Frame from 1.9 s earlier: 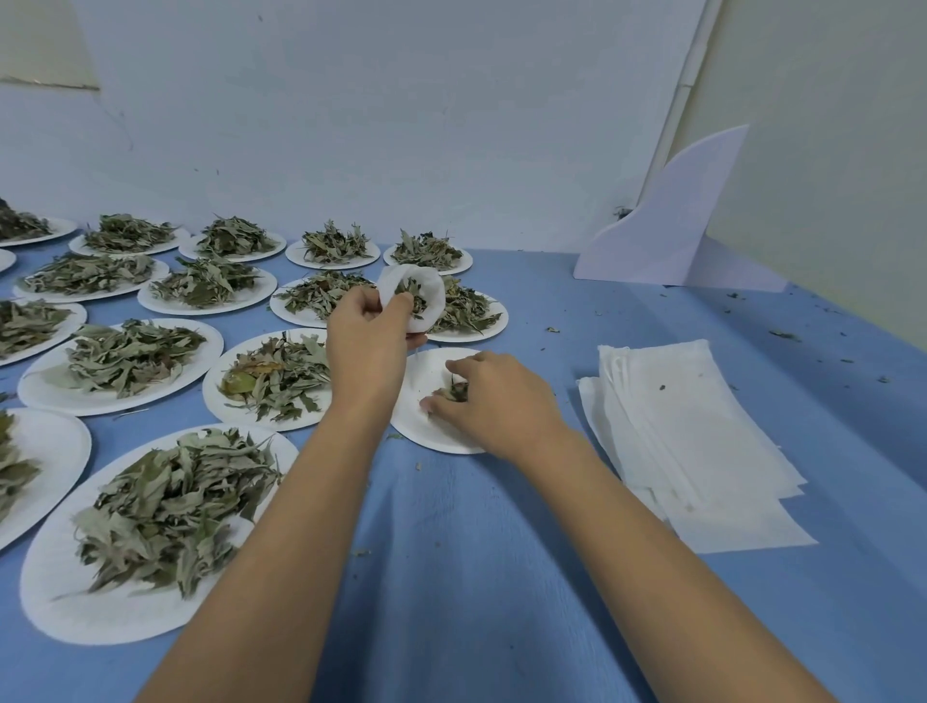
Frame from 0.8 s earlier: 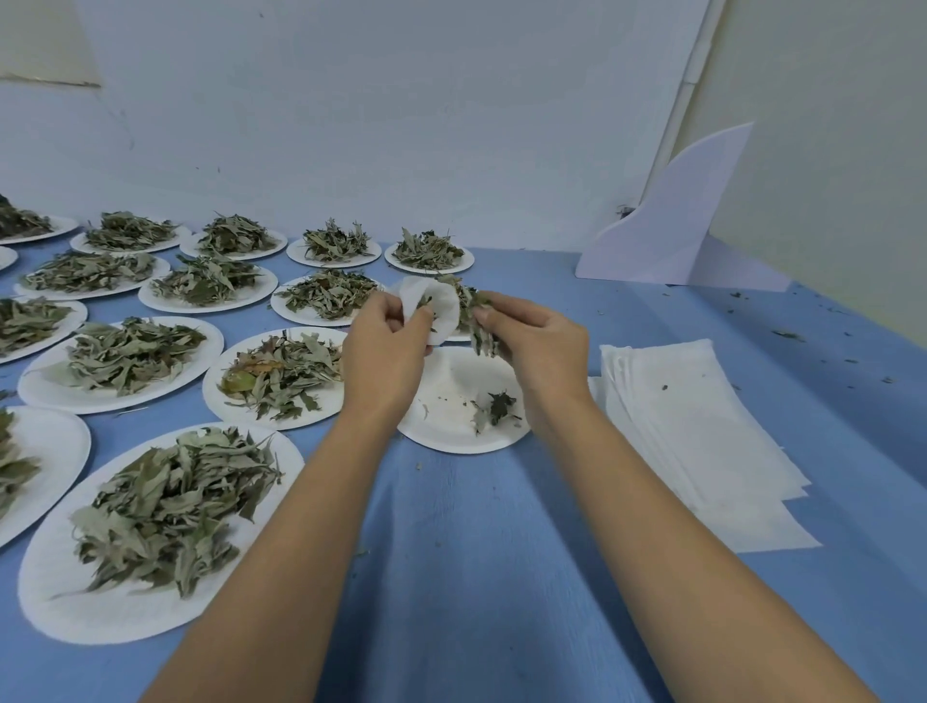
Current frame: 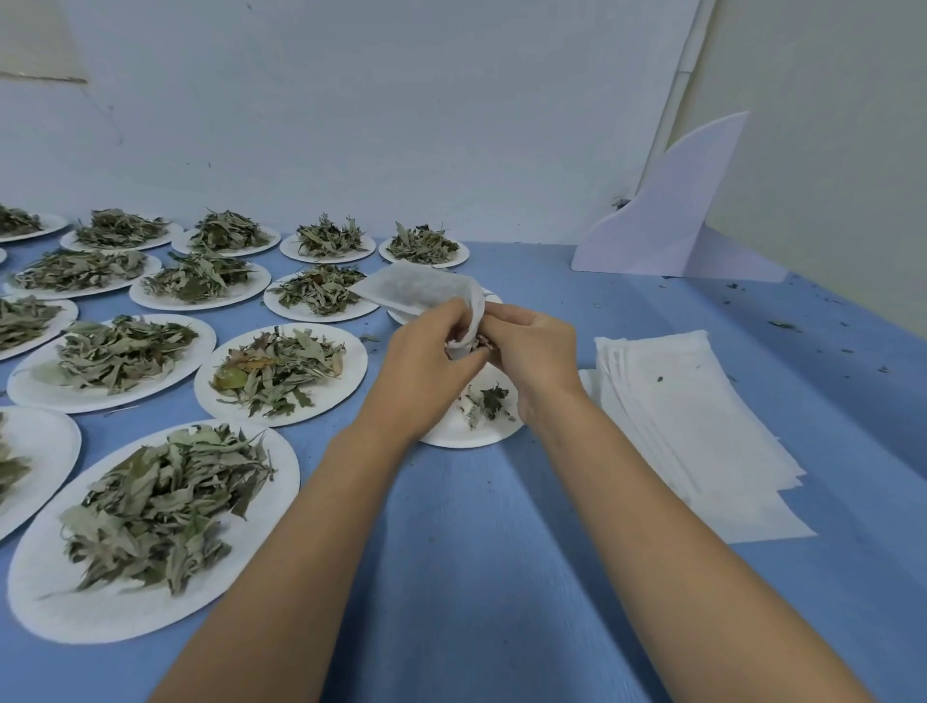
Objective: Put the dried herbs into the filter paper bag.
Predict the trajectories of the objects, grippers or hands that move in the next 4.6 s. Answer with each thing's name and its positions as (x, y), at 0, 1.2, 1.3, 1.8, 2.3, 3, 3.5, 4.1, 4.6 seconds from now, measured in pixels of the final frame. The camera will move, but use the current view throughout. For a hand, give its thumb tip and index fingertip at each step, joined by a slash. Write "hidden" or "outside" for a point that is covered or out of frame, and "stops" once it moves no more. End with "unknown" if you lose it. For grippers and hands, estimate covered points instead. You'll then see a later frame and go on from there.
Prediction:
white filter paper bag: (420, 291) (429, 309) (418, 309) (406, 298) (437, 307) (429, 293) (429, 292) (423, 290) (420, 295)
left hand: (485, 351)/(466, 347) (490, 352)/(470, 342) (473, 349)/(458, 342) (442, 330)/(437, 326) (444, 327)/(430, 328) (440, 303)/(417, 311) (444, 302)/(420, 307) (406, 297)/(410, 305) (472, 333)/(465, 339)
right hand: (463, 326)/(462, 304) (483, 316)/(476, 337) (466, 319)/(457, 341) (456, 320)/(430, 326) (446, 319)/(447, 304) (471, 382)/(490, 380) (457, 391)/(447, 391) (481, 326)/(479, 320) (472, 319)/(463, 323)

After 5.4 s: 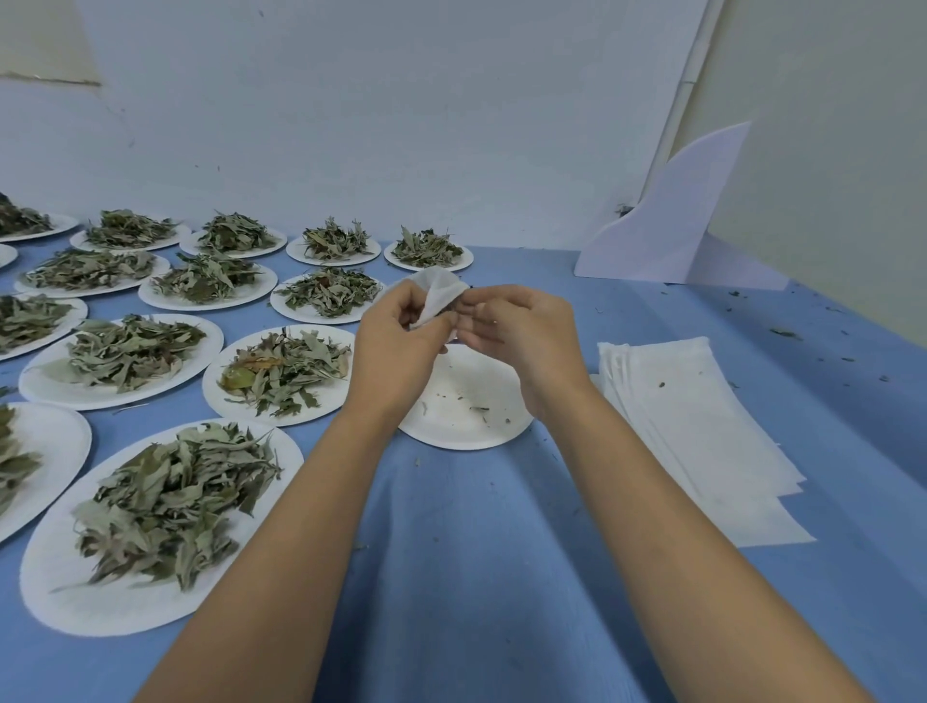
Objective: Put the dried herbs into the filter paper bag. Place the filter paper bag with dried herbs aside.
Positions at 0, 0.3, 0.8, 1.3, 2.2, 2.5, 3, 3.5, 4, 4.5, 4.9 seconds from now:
white filter paper bag: (435, 290) (438, 294) (439, 299) (435, 299) (459, 307) (454, 297) (456, 310) (473, 299) (555, 260) (547, 291) (566, 287)
left hand: (450, 315)/(445, 319) (442, 314)/(439, 315) (437, 315)/(433, 320) (475, 330)/(459, 341) (454, 318)/(432, 323) (457, 322)/(436, 318) (416, 319)/(420, 289) (453, 319)/(453, 263) (494, 284)/(486, 253) (490, 298)/(506, 277) (540, 336)/(563, 323)
right hand: (483, 317)/(465, 301) (490, 328)/(486, 320) (471, 377)/(484, 389) (480, 318)/(479, 348) (478, 319)/(487, 314) (458, 322)/(467, 306) (502, 301)/(476, 277) (492, 283)/(485, 268) (585, 284)/(574, 254) (569, 260)/(576, 247) (626, 297)/(627, 335)

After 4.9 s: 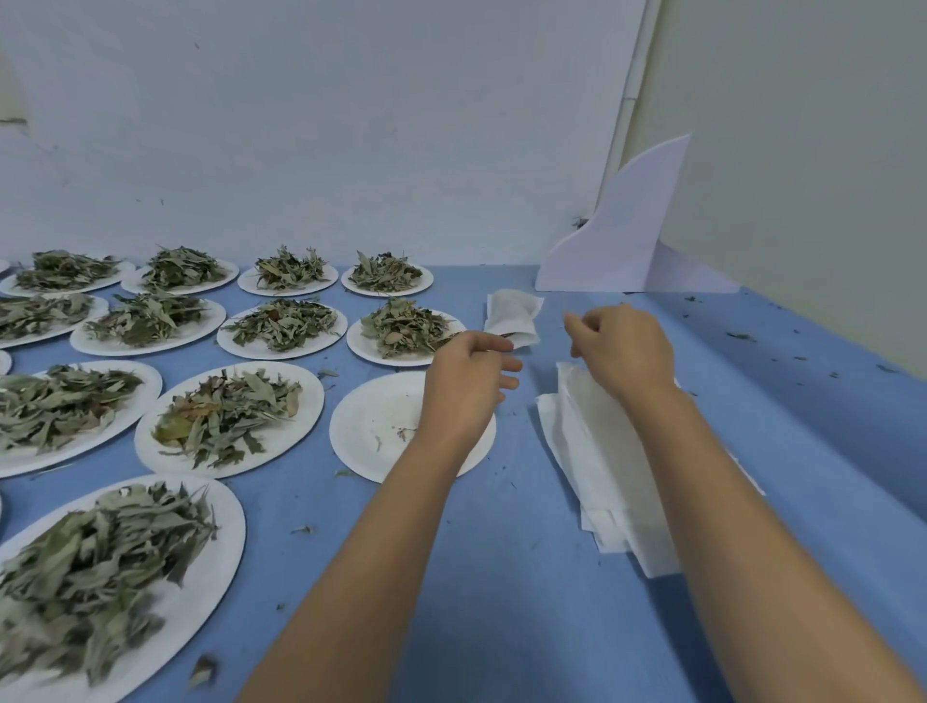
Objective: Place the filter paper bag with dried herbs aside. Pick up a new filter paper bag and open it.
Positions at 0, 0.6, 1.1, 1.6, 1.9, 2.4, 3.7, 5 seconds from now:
white filter paper bag: (637, 442) (669, 431) (650, 417) (410, 346) (409, 298) (429, 299) (405, 336) (396, 333)
left hand: (491, 361)/(514, 346) (549, 377)/(562, 370) (551, 355)/(548, 355) (405, 317)/(393, 322) (386, 328)/(385, 329) (407, 319)/(410, 311) (374, 322)/(381, 311) (382, 331)/(371, 329)
right hand: (577, 315)/(582, 352) (558, 297)/(567, 354) (559, 276)/(547, 305) (427, 271)/(414, 291) (431, 299)/(433, 301) (425, 298)/(431, 303) (442, 281)/(417, 303) (439, 322)/(421, 307)

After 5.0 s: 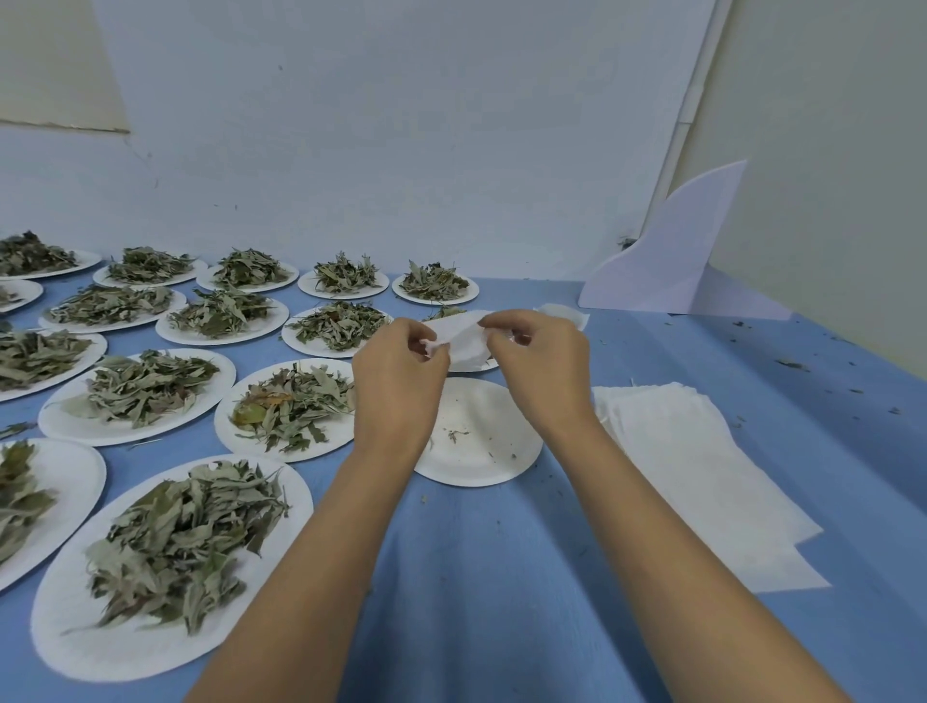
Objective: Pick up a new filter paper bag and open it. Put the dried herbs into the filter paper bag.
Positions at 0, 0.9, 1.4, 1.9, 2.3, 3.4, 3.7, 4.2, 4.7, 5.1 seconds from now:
white filter paper bag: (463, 339) (470, 337) (471, 339) (464, 352) (462, 352) (418, 302) (417, 300) (397, 279) (404, 297) (413, 311)
paper plate of dried herbs: (450, 330) (450, 330) (450, 330) (450, 330) (453, 335) (459, 344) (468, 341) (467, 332) (468, 419) (466, 423)
left hand: (445, 337)/(434, 334) (443, 338)/(434, 346) (466, 344)/(450, 320) (426, 345)/(436, 309) (442, 322)/(444, 313) (371, 283)/(379, 284) (367, 285)/(375, 286) (343, 264)/(351, 267) (346, 281)/(355, 286) (358, 294)/(364, 295)
right hand: (498, 331)/(481, 317) (489, 339)/(488, 344) (480, 352)/(489, 347) (506, 357)/(490, 313) (470, 359)/(455, 334) (497, 352)/(507, 363) (508, 357)/(510, 359) (521, 362)/(525, 356) (541, 406)/(544, 397) (535, 401)/(542, 409)

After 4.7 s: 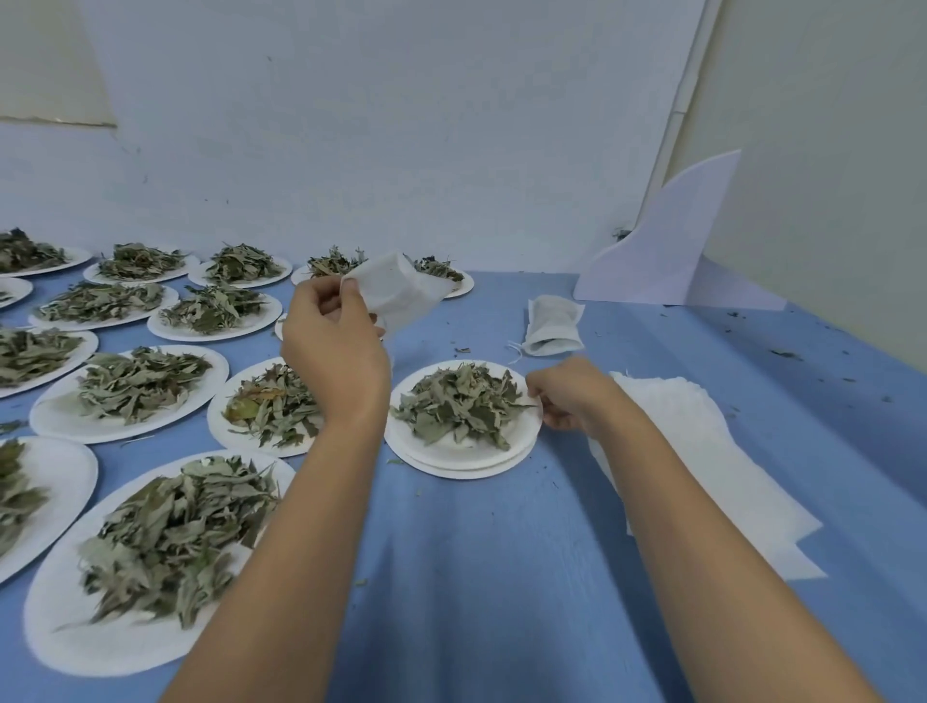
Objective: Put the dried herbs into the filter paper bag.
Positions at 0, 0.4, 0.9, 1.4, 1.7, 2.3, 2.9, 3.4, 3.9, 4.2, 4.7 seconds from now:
white filter paper bag: (395, 290) (404, 304) (394, 305) (410, 307) (413, 313) (417, 318) (432, 325) (422, 306) (427, 317) (395, 320) (408, 304)
pinch of dried herbs: hidden hidden hidden hidden hidden (460, 400) (472, 337) (495, 351) (494, 346) (470, 339) hidden
left hand: (336, 274)/(345, 279) (348, 287)/(355, 289) (358, 299)/(368, 296) (375, 306)/(380, 299) (382, 312)/(387, 305) (384, 313)/(391, 307) (402, 318)/(406, 314) (477, 329)/(482, 320) (509, 364)/(490, 341) (466, 338)/(456, 341) (445, 328)/(438, 327)
right hand: (535, 398)/(538, 389) (529, 393)/(536, 401) (458, 426)/(425, 382) (467, 391)/(441, 384) (467, 367)/(457, 356) (441, 418)/(436, 380) (470, 339)/(464, 319) (495, 335)/(481, 342) (492, 340)/(486, 324) (467, 338)/(456, 322) (475, 339)/(468, 314)

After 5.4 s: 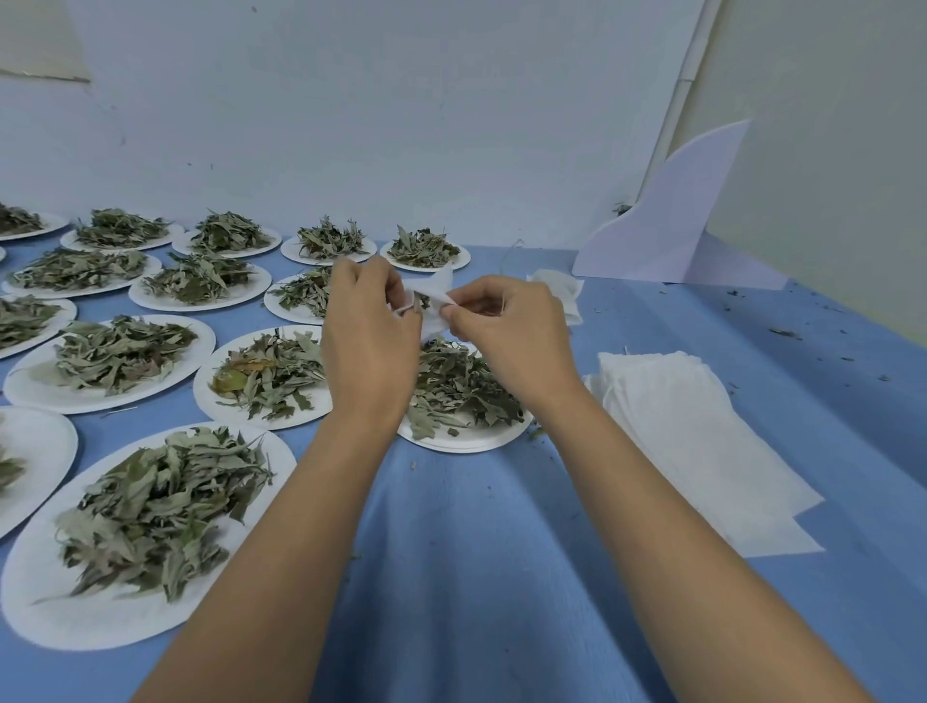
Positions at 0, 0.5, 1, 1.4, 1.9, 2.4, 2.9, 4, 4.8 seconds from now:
white filter paper bag: (427, 300) (445, 292) (421, 275) (408, 271) (399, 261) (391, 263) (406, 273) (408, 281) (393, 283)
bunch of dried herbs: hidden hidden hidden hidden (437, 372) (445, 321) (470, 297) (483, 338) (464, 333)
left hand: (400, 305)/(398, 300) (441, 277)/(422, 279) (414, 266)/(396, 272) (389, 262)/(376, 270) (380, 256)/(366, 256) (379, 263)/(363, 261) (414, 282)/(392, 274) (482, 313)/(485, 308) (470, 284)/(455, 302)
right hand: (445, 305)/(442, 303) (464, 302)/(458, 296) (448, 315)/(470, 280) (422, 405)/(417, 358) (432, 374)/(426, 351) (454, 319)/(455, 301) (472, 284)/(479, 265) (487, 313)/(477, 322) (498, 281)/(470, 310)

